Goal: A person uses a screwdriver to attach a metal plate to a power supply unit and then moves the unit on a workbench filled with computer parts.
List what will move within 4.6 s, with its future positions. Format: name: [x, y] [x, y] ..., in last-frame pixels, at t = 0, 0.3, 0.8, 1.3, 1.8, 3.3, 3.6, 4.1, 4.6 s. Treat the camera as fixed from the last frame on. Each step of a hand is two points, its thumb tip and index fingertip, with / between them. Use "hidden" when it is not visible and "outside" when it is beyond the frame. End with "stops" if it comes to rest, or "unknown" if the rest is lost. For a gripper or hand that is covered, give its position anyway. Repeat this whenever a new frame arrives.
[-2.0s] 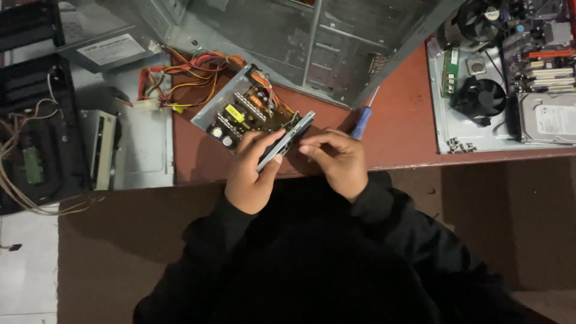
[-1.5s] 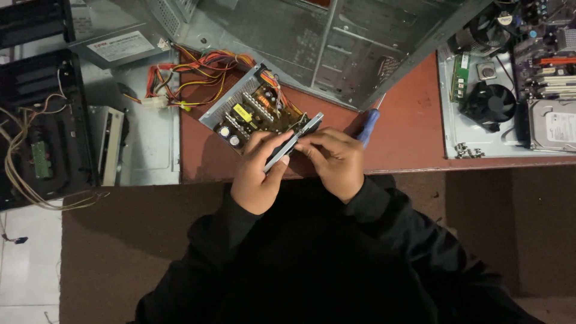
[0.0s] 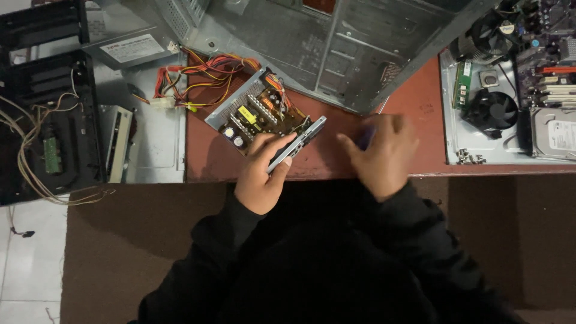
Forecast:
blue-handled screwdriver: [372, 126] [397, 136] [373, 197] [364, 199] [365, 198] [370, 198] [372, 194] stops
right hand: [342, 138]/[369, 124] [392, 165]/[410, 145] [381, 209]/[375, 205] [370, 210]/[366, 205] [372, 210]/[366, 205] [369, 213]/[380, 204] [378, 209]/[391, 203] stops

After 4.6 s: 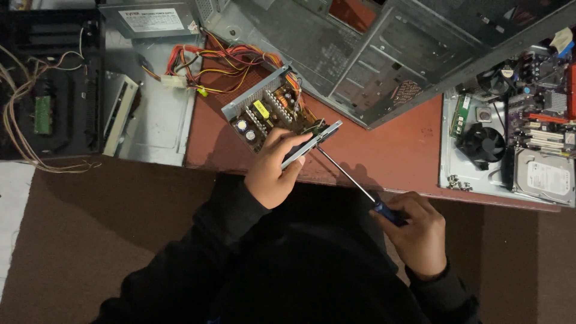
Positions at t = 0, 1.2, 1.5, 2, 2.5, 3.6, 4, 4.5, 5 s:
right hand: [376, 216]/[390, 214] [374, 218]/[381, 221] [371, 212]/[374, 214] [373, 208]/[371, 219] [370, 219]/[391, 216] [377, 211]/[394, 204] [375, 210]/[387, 204] [373, 209]/[374, 211] [364, 214]/[378, 213]

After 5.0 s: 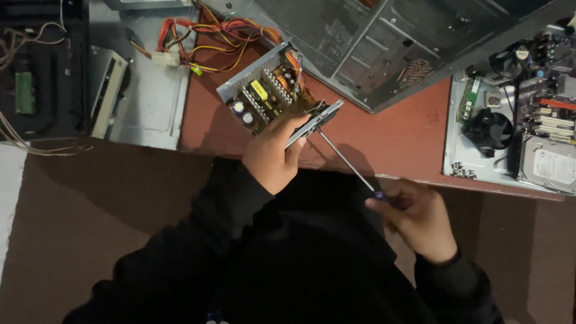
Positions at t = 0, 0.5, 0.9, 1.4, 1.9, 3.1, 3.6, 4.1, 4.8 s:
open power supply unit: [278, 95] [280, 97] [283, 97] [284, 97] [285, 97] [290, 94] [305, 96] [303, 99] [296, 101]
blue-handled screwdriver: [375, 192] [390, 182] [363, 198] [382, 196] [382, 193] [367, 204] [495, 212] [485, 189] [503, 203]
left hand: [302, 138]/[309, 114] [302, 144]/[309, 116] [302, 147]/[310, 117] [302, 150]/[313, 119] [304, 150]/[313, 119] [308, 138]/[319, 112] [317, 139]/[328, 114] [317, 142]/[328, 118] [317, 153]/[321, 116]
right hand: [368, 206]/[383, 204] [395, 191]/[412, 186] [374, 192]/[363, 207] [383, 210]/[390, 195] [380, 207]/[390, 191] [378, 209]/[361, 220] [466, 199]/[472, 196] [466, 189]/[466, 189] [476, 197]/[473, 198]

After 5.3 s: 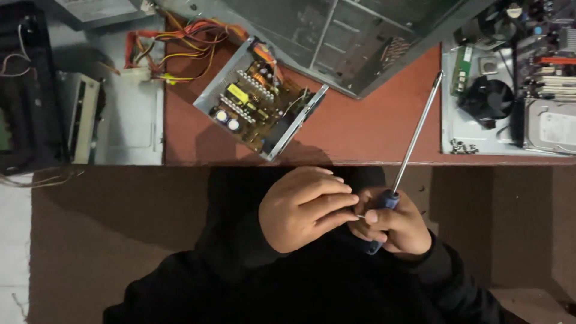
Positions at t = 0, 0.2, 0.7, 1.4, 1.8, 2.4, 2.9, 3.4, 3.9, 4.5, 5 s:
open power supply unit: [259, 101] [259, 101] [259, 101] [259, 101] [259, 101] [259, 101] [279, 93] [289, 91] [270, 97] stops
blue-handled screwdriver: [393, 193] [381, 188] [372, 210] [375, 211] [372, 213] [364, 211] [354, 207] [361, 214] [354, 219] stops
small metal screw: [360, 216] [351, 209] [287, 178] [289, 188] [287, 194] [291, 163] [285, 162] [287, 161] [277, 166] [281, 165] [282, 167]
left hand: [352, 212]/[355, 196] [346, 208]/[349, 201] [283, 183]/[284, 175] [283, 186]/[286, 182] [277, 193]/[280, 193] [285, 170]/[279, 132] [283, 158]/[275, 132] [268, 150]/[264, 134] [248, 149]/[242, 127] [264, 164]/[260, 147] [254, 155]/[245, 130]
right hand: [370, 217]/[364, 218] [358, 211]/[354, 210] [372, 227]/[374, 206] [376, 228]/[374, 210] [374, 229]/[373, 215] [365, 222]/[367, 214] [356, 216]/[353, 210] [363, 226]/[365, 224] [355, 229]/[356, 230] stops

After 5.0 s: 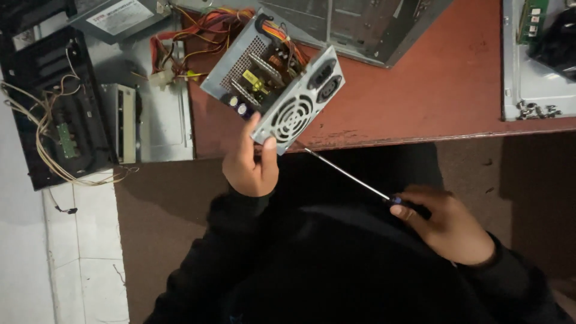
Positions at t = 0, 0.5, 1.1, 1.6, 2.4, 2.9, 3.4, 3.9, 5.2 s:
open power supply unit: [273, 83] [277, 85] [280, 85] [284, 87] [285, 88] [284, 89] [284, 87] [282, 88] [278, 91]
blue-handled screwdriver: [391, 200] [384, 200] [389, 200] [387, 186] [389, 187] [388, 182] [385, 186] [383, 187] [379, 187]
left hand: [270, 141]/[256, 117] [273, 139]/[259, 118] [294, 144]/[278, 126] [306, 146]/[296, 130] [309, 148]/[299, 130] [308, 147]/[299, 129] [307, 147]/[297, 130] [303, 146]/[295, 128] [300, 149]/[291, 132]
right hand: [394, 211]/[396, 208] [386, 212]/[391, 212] [391, 213]/[404, 197] [395, 198]/[394, 187] [389, 202]/[402, 192] [390, 184]/[393, 188] [387, 186]/[391, 189] [380, 204]/[394, 193] [376, 197]/[386, 187]

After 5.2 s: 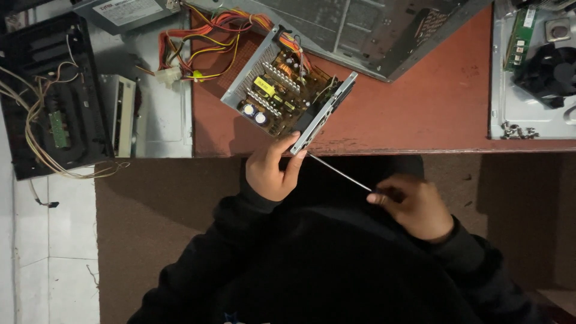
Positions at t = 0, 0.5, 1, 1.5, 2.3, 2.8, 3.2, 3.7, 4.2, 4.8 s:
open power supply unit: [289, 90] [287, 85] [296, 84] [294, 88] [280, 91] [276, 88] stops
blue-handled screwdriver: [373, 192] [368, 191] outside [566, 125] [521, 164] [372, 185] [357, 189] [346, 214] [352, 213] [349, 208]
small metal screw: hidden hidden hidden hidden hidden [342, 207] [305, 185] [257, 156] [266, 162] [260, 148]
left hand: [303, 150]/[296, 133] [301, 148]/[294, 130] [304, 146]/[294, 129] [304, 153]/[293, 136] [320, 165]/[296, 135] [339, 211]/[339, 201] [306, 179]/[301, 178] [248, 151]/[263, 147] [261, 158]/[264, 156] [247, 144]/[262, 141]
right hand: [370, 201]/[380, 192] [370, 181]/[371, 205] [562, 156]/outside [538, 131]/[551, 127] [482, 174]/[474, 163] [344, 206]/[343, 208] [353, 208]/[344, 201] [347, 234]/[344, 229] [354, 235]/[348, 230] [351, 230]/[347, 223]

